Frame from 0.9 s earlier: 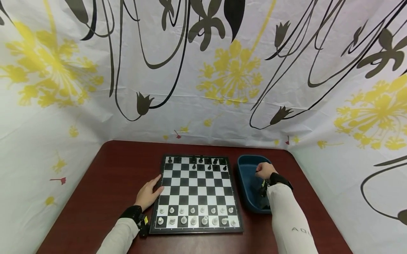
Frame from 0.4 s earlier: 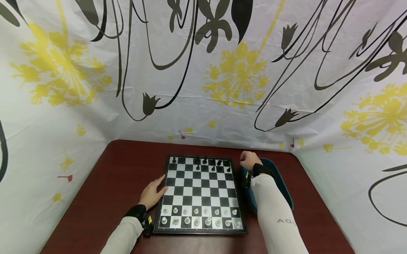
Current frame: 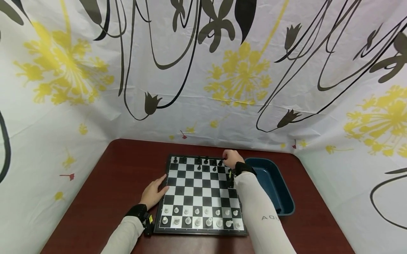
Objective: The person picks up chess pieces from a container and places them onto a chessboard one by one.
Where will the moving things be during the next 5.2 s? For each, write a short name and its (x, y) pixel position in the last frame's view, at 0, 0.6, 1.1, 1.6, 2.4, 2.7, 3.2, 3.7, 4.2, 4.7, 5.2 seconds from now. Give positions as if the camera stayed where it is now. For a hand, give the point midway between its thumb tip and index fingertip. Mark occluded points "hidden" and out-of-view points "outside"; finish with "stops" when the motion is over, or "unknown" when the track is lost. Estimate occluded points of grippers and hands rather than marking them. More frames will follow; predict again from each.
black chess pawn: (223, 158) (199, 161) (191, 166) stops
right hand: (226, 160) (201, 162) (193, 166) (193, 164) (249, 166) (261, 172) (277, 185) (274, 203) (276, 212) unknown

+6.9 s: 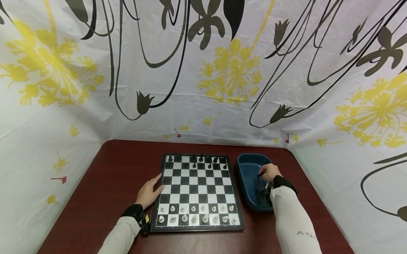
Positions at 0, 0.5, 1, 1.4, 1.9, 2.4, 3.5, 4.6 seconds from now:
black chess bishop: (259, 176) (252, 159) (231, 147) (213, 144) (192, 148) (187, 158) stops
right hand: (263, 178) (255, 160) (233, 149) (214, 146) (194, 150) (188, 158) (210, 148) (268, 174)

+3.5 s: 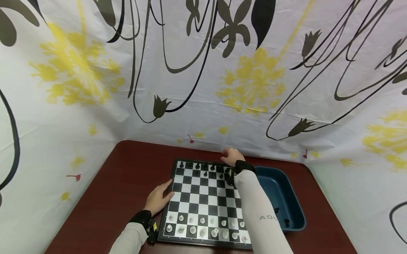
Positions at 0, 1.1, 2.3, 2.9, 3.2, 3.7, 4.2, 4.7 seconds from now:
black chess pawn: (277, 210) hidden (277, 211) (277, 205) (280, 200) (280, 188) (273, 176) (245, 165)
right hand: (224, 157) (284, 190) (278, 215) (281, 208) (284, 203) (283, 193) (276, 179) (249, 167)

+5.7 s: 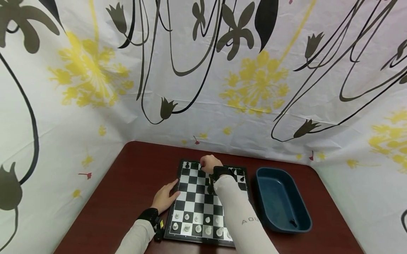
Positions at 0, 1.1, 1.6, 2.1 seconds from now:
black chess pawn: (201, 167) (195, 172) stops
right hand: (203, 168) (197, 172) (222, 164) (258, 170)

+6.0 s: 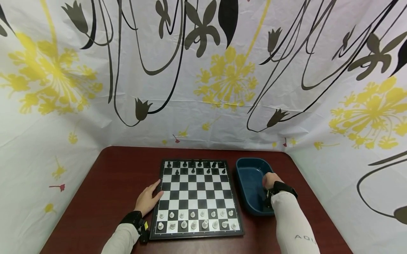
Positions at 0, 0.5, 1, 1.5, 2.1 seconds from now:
black chess piece: (264, 183) (256, 170) (237, 161) (211, 159) hidden
right hand: (269, 186) (261, 174) (241, 163) (215, 162) unknown

